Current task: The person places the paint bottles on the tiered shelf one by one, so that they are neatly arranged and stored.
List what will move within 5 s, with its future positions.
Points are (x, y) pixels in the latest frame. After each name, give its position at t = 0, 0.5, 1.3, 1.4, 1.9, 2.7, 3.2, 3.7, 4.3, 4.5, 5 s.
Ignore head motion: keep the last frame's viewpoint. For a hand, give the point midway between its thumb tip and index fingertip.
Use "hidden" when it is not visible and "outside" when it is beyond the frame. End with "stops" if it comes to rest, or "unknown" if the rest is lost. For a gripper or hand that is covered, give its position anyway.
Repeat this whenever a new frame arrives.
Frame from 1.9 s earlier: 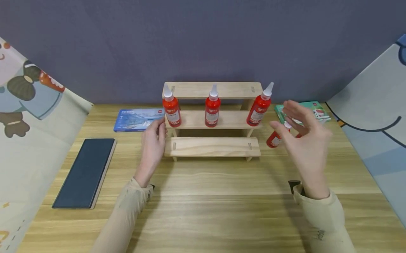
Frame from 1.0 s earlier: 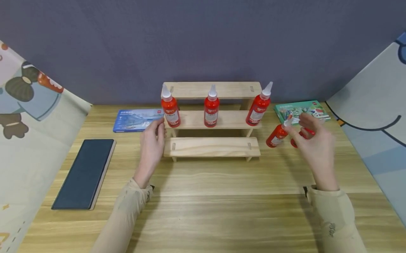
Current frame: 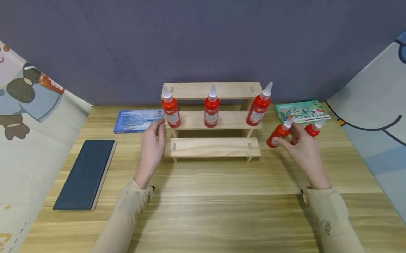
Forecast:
red paint bottle with white nozzle: (279, 134) (279, 134) (279, 135) (280, 135) (284, 132) (280, 130) (264, 134) (257, 136) stops
right hand: (284, 130) (283, 133) (285, 132) (286, 132) (291, 129) (286, 128) (269, 132) (261, 134) stops

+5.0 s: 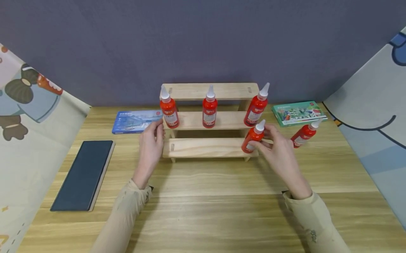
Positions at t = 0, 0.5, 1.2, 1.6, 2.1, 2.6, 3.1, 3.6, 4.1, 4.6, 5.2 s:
right hand: (257, 135) (274, 127) (311, 113) (320, 113) (311, 121) (309, 128) (312, 126) (313, 126) (313, 130) (313, 132) (315, 130)

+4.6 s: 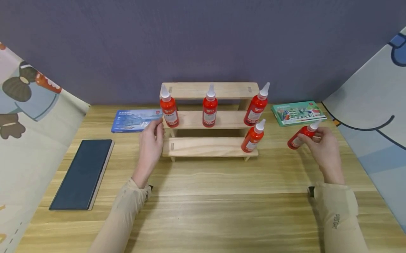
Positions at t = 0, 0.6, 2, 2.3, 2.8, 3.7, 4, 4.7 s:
red paint bottle with white nozzle: (303, 136) (305, 133) (288, 136) (273, 137) (248, 137) (225, 137) (222, 136) hidden
right hand: (312, 132) (315, 129) (295, 132) (279, 133) (253, 132) (226, 134) (224, 134) unknown

